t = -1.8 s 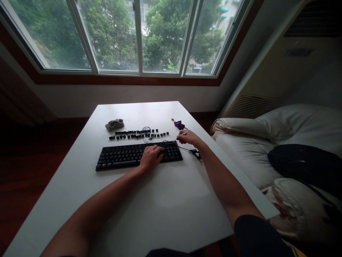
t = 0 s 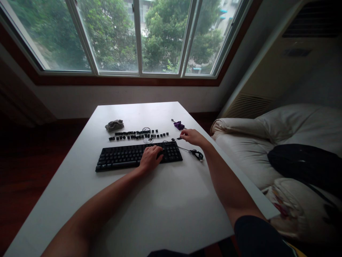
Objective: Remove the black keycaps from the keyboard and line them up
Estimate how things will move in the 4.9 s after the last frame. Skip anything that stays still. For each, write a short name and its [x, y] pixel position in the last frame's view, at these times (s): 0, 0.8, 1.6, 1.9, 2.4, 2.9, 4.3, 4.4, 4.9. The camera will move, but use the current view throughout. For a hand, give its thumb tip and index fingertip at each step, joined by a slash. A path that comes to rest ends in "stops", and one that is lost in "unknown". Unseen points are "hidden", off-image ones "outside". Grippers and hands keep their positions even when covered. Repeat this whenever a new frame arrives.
wire keycap puller: [179, 138] [177, 137] [177, 143] [172, 144] [168, 144] [163, 145] [160, 146] stops
left hand: [162, 156]/[163, 152] [162, 156]/[162, 152] [160, 152]/[162, 148] [159, 152]/[161, 145] [159, 152]/[161, 147] [159, 151]/[159, 147] [157, 148]/[157, 145] stops
right hand: [181, 135]/[181, 137] [178, 135]/[178, 137] [176, 143]/[176, 142] [175, 148]/[172, 146] [171, 146]/[169, 144] [164, 148]/[162, 144] [161, 149]/[161, 145] stops

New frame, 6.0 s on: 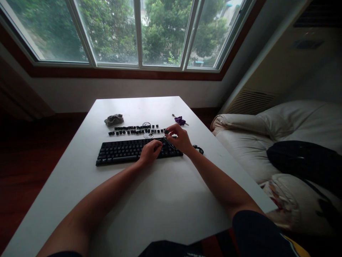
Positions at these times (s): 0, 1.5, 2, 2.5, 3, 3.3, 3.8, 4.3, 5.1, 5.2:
wire keycap puller: [166, 136] [168, 136] [179, 130] hidden hidden hidden hidden hidden hidden hidden
black keycap: [166, 132] [168, 131] [175, 127] [171, 129] stops
left hand: [161, 147]/[163, 146] [161, 148]/[163, 148] [163, 151]/[165, 151] [164, 152]/[165, 153] [151, 140]/[152, 140] [141, 141]/[144, 139] [131, 133]/[134, 132] [156, 143]/[161, 139] [158, 145]/[160, 143] [158, 144]/[160, 142]
right hand: [166, 135]/[169, 131] [166, 135]/[168, 130] [176, 128]/[176, 125] [172, 130]/[172, 129] [174, 130]/[174, 127] [175, 132]/[173, 131] [170, 137]/[170, 137] [167, 140]/[170, 139] [171, 135]/[172, 138] [172, 135]/[172, 137]

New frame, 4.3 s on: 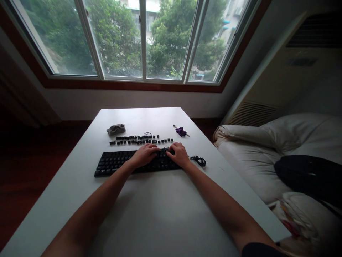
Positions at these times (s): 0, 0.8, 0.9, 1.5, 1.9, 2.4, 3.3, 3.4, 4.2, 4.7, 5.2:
wire keycap puller: hidden hidden hidden [164, 150] [164, 150] hidden hidden hidden [180, 147] [183, 141] [181, 147]
black keycap: hidden hidden hidden [161, 150] [161, 149] [172, 139] [174, 139] stops
left hand: [156, 155]/[160, 151] [157, 157]/[160, 155] [158, 156]/[160, 155] [161, 146]/[162, 147] [161, 147]/[162, 149] [160, 155]/[160, 154] [161, 162]/[164, 156] stops
right hand: [167, 152]/[170, 151] [171, 147]/[172, 150] [171, 147]/[172, 150] [164, 153]/[163, 149] [163, 152]/[161, 148] [174, 141]/[173, 139] [177, 140]/[173, 138] [173, 146]/[167, 144] [180, 140]/[180, 143] [181, 140]/[181, 141] [179, 145]/[179, 145]

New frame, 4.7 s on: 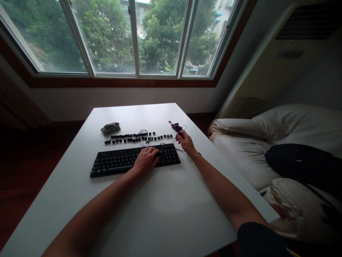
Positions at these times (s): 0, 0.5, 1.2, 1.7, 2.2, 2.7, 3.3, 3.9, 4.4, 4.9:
wire keycap puller: [178, 136] [177, 143] [177, 144] [177, 139] [176, 140] [176, 141] [174, 142] [174, 142] [177, 142] [174, 143]
right hand: [177, 135]/[177, 136] [175, 141]/[175, 140] [177, 138]/[177, 139] [177, 136]/[176, 136] [176, 141]/[175, 140] [176, 141]/[175, 141] [174, 143]/[173, 142] [175, 142]/[174, 142] [177, 141]/[175, 141] [174, 143]/[173, 143]

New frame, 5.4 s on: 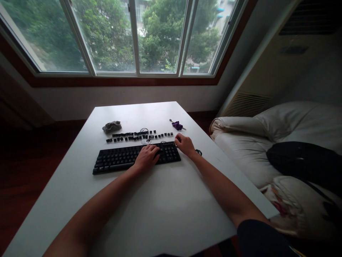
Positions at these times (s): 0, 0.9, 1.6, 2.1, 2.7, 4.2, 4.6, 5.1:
wire keycap puller: [177, 140] [177, 139] [177, 141] [179, 140] [165, 149] [164, 155] hidden hidden
black keycap: hidden hidden hidden hidden [160, 150] [157, 149] [173, 133] [174, 133]
left hand: [159, 156]/[161, 151] [159, 155]/[161, 150] [159, 155]/[161, 150] [158, 155]/[160, 150] [158, 152]/[158, 151] [156, 152]/[156, 152] [157, 159]/[158, 157] [157, 158]/[158, 156]
right hand: [177, 139]/[176, 140] [176, 136]/[176, 140] [177, 135]/[176, 139] [180, 132]/[179, 138] [164, 148]/[163, 150] [160, 152]/[158, 149] [175, 134]/[175, 132] [175, 136]/[175, 133]

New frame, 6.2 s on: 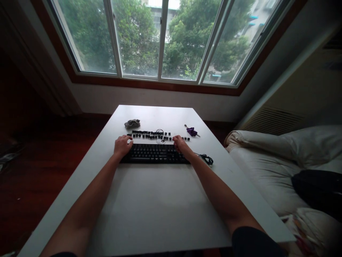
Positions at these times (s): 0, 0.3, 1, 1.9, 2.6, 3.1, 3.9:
wire keycap puller: [175, 143] [168, 142] [165, 146] [134, 139] [126, 144] [129, 145] hidden
left hand: [133, 141]/[133, 140] [132, 143]/[134, 141] [128, 143]/[129, 141] [126, 144]/[128, 142] [128, 146]/[128, 143] [127, 145]/[129, 143] [128, 147]/[129, 143]
right hand: [173, 138]/[174, 140] [170, 141]/[166, 141] [166, 143]/[166, 142] [132, 139]/[133, 141] [126, 146]/[125, 144] [129, 145]/[127, 144] [126, 148]/[123, 147]

